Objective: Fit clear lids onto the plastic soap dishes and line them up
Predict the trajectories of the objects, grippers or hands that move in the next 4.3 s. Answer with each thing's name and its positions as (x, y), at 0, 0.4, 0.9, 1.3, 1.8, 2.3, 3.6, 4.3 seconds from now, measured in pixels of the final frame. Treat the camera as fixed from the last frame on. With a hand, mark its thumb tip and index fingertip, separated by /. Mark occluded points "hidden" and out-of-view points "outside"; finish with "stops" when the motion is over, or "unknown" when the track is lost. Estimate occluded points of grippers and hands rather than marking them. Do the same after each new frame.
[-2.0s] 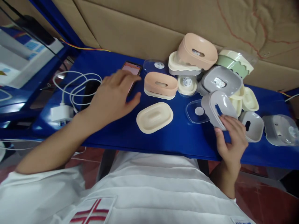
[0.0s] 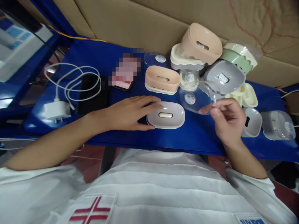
grey slotted soap dish: (165, 115) (164, 111) (165, 113) (165, 112) (166, 109) (250, 113) (275, 94) (275, 94)
clear lid with round sticker: (198, 98) (174, 104) (166, 109) (167, 108) (167, 106) (252, 107) (278, 90) (278, 90)
peach slotted soap dish: (162, 79) (162, 79) (162, 79) (162, 79) (162, 79) (162, 79) (169, 98) (173, 97)
cream oval base tray: (161, 90) (161, 90) (161, 90) (161, 90) (161, 90) (161, 90) (168, 111) (160, 109)
left hand: (153, 125)/(163, 108) (153, 122)/(165, 95) (153, 121)/(164, 104) (152, 120)/(162, 105) (153, 120)/(164, 106) (156, 121)/(169, 114) (157, 123)/(167, 117) (154, 117)/(160, 112)
right hand: (208, 109)/(209, 106) (191, 112)/(194, 98) (177, 129)/(170, 114) (178, 127)/(170, 117) (177, 126)/(171, 112) (251, 131)/(263, 102) (181, 115)/(178, 101) (180, 114)/(177, 104)

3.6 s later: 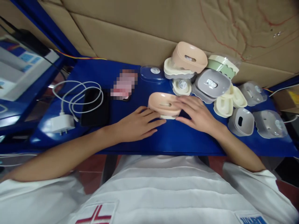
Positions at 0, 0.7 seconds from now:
cream oval base tray: (164, 116) (157, 114)
left hand: (156, 128)/(164, 121) (152, 122)/(157, 118)

